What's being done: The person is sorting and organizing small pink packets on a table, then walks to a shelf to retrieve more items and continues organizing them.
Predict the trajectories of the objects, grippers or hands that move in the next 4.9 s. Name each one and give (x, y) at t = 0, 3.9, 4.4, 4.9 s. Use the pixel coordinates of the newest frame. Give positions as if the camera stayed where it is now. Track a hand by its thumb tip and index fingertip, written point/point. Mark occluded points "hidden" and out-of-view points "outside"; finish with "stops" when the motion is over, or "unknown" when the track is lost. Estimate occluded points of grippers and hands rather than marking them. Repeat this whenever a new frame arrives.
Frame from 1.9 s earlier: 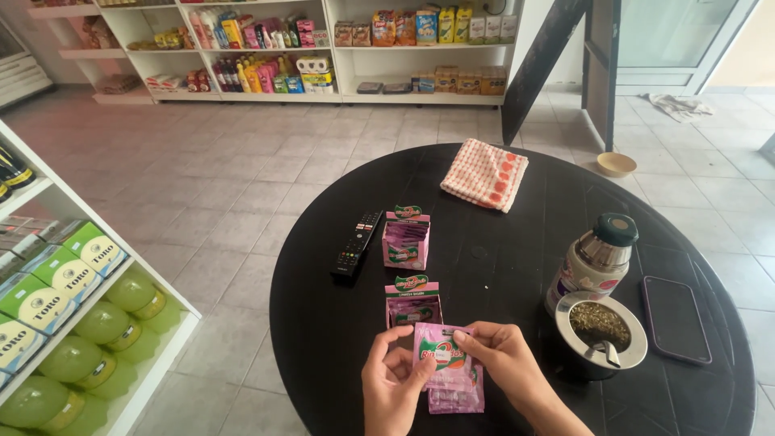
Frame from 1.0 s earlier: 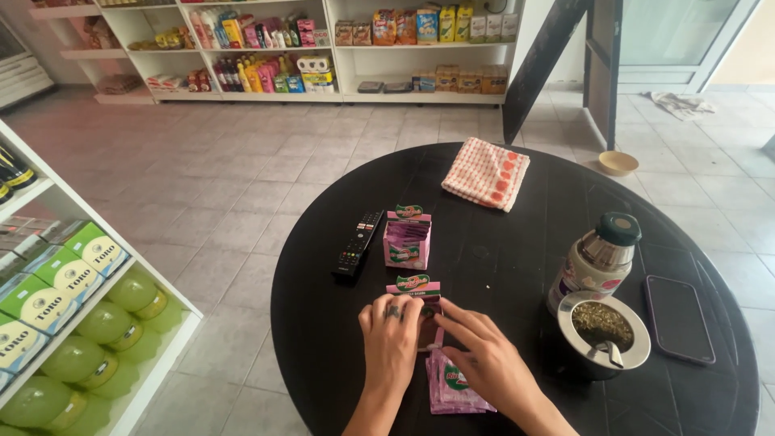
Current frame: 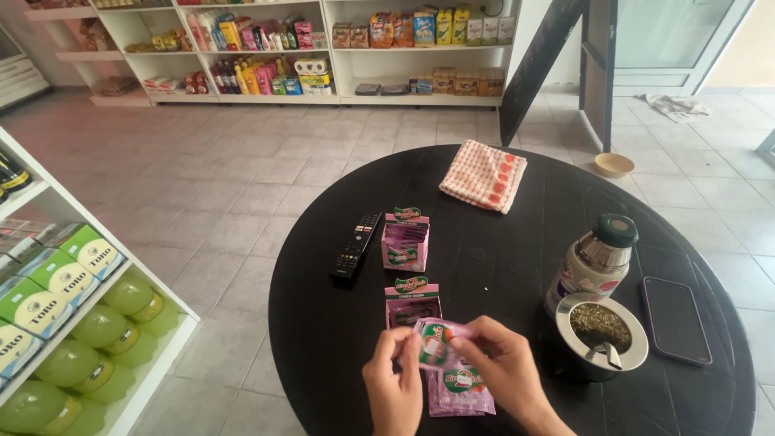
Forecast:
small pink packet with green logo: (437, 344) (441, 361) (453, 375) (458, 372)
right hand: (453, 340)/(459, 346) (453, 357)/(456, 344) (467, 384)/(467, 355) (469, 353)/(473, 331)

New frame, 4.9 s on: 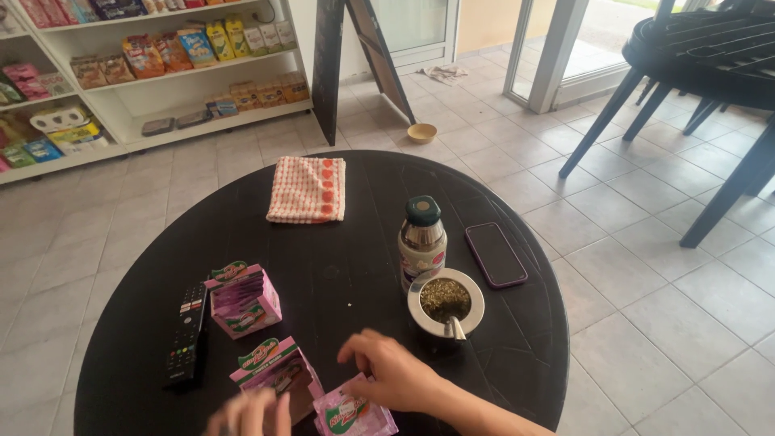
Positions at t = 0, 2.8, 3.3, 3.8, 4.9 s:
right hand: (346, 391)/(343, 365) outside outside outside/(380, 427) outside/(357, 396)

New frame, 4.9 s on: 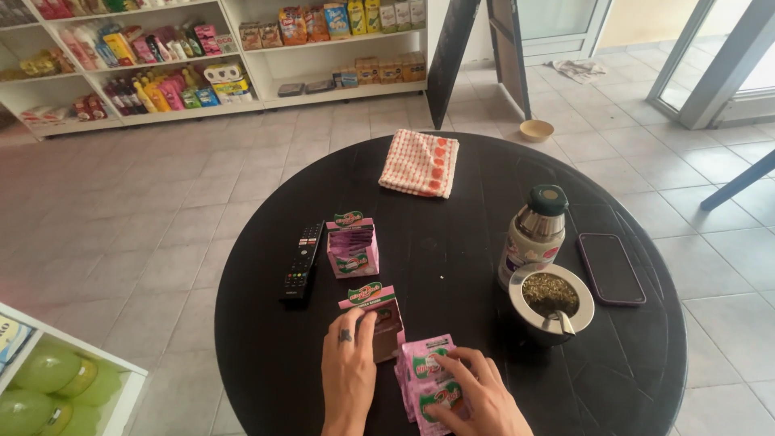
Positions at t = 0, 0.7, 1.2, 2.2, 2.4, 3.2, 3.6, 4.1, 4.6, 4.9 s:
small pink packet with green logo: (430, 362) (430, 362) (430, 362) (430, 362) (430, 367) (371, 343) (365, 326) (364, 332) hidden hidden
small pink packet with green logo: (441, 401) (446, 410) (368, 323) (372, 326) (372, 326) hidden hidden hidden hidden hidden
left hand: (354, 339)/(372, 315) (366, 333)/(370, 315) (363, 332)/(353, 313) (364, 337)/(358, 323) (364, 336)/(357, 322) (366, 341)/(358, 325) (362, 344)/(360, 325) (372, 343)/(358, 321) stops
right hand: (428, 407)/(436, 356) (446, 402)/(447, 403) (390, 310)/(378, 307) (432, 388)/(416, 331) (448, 408)/(420, 349) (381, 335)/(378, 336) (379, 314)/(375, 316) (370, 344)/(382, 341) (446, 420)/(428, 338) (444, 401)/(429, 333)

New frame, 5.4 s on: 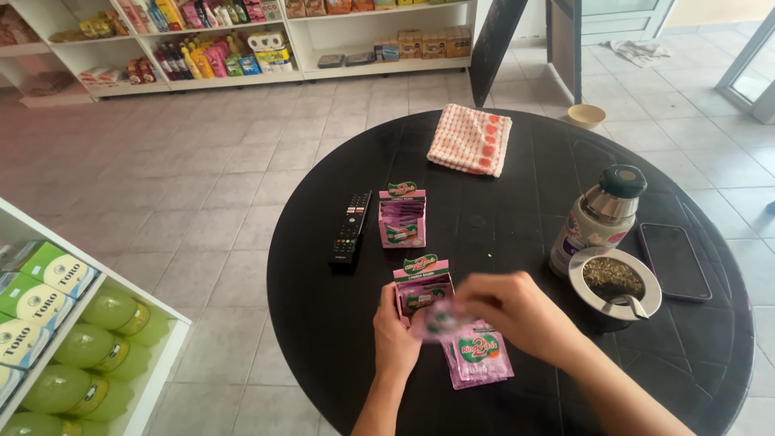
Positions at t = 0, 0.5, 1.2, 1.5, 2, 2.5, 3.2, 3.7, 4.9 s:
small pink packet with green logo: (441, 321) (420, 290) hidden hidden hidden hidden hidden hidden hidden
small pink packet with green logo: (480, 352) (480, 352) (480, 352) (478, 350) (479, 351) (440, 320) hidden hidden hidden
left hand: (425, 310)/(412, 290) (423, 310)/(411, 291) (427, 312)/(409, 287) (429, 312)/(409, 286) (427, 314)/(408, 287) (432, 308)/(409, 288) (432, 322)/(407, 280) (428, 322)/(405, 284) (429, 323)/(400, 279)
right hand: (458, 304)/(453, 309) (431, 274)/(439, 281) (433, 300)/(444, 306) (479, 364)/(470, 331) (488, 378)/(474, 334) (460, 311)/(448, 306) (455, 288)/(454, 284) (476, 378)/(462, 329) (464, 302)/(465, 294)

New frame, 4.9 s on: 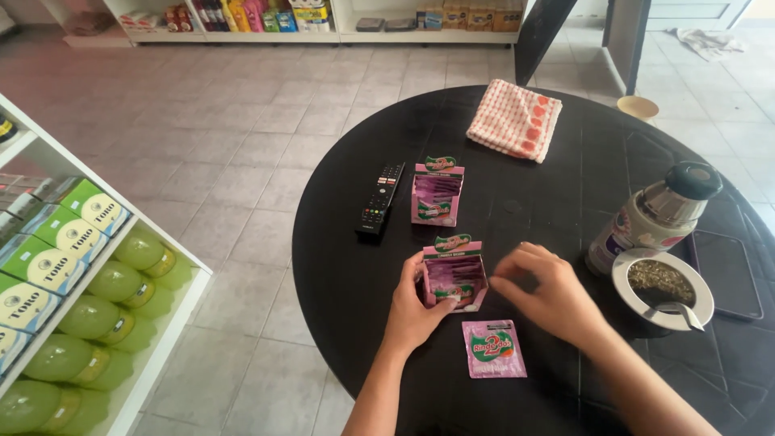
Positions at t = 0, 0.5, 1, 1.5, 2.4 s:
small pink packet with green logo: (493, 349) (487, 356) (453, 280) (453, 291) hidden
left hand: (454, 303)/(429, 255) (457, 303)/(430, 251) (458, 307)/(428, 252) (466, 304)/(426, 251) (474, 309)/(439, 260)
right hand: (494, 286)/(496, 279) (495, 352)/(489, 335) (474, 276)/(474, 264) (469, 290)/(474, 285) (467, 299)/(489, 261)

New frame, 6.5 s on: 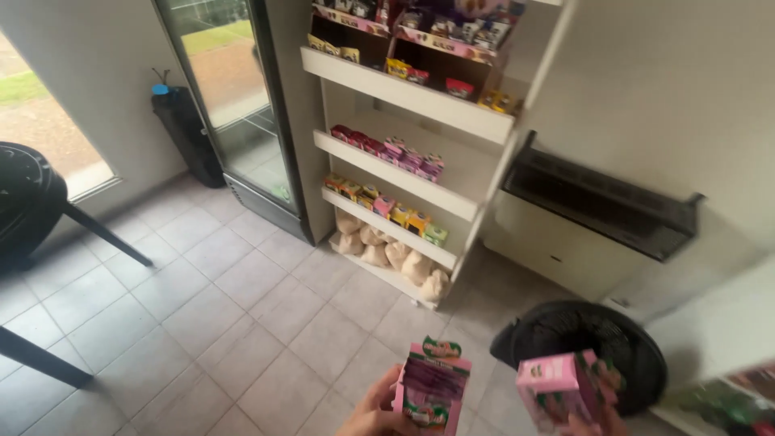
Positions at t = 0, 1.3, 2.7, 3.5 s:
pink cardboard display box: (432, 388) (416, 154) (465, 176) (445, 138)
pink display box full of packets: (567, 390) (449, 124) (436, 87) (436, 87)
left hand: (412, 433)/(434, 372) (419, 162)/(409, 156) (401, 179)/(402, 177) (423, 165)/(412, 154)
right hand: (555, 382)/(566, 357) (458, 167)/(472, 178) (474, 167)/(478, 165) (436, 130)/(438, 119)

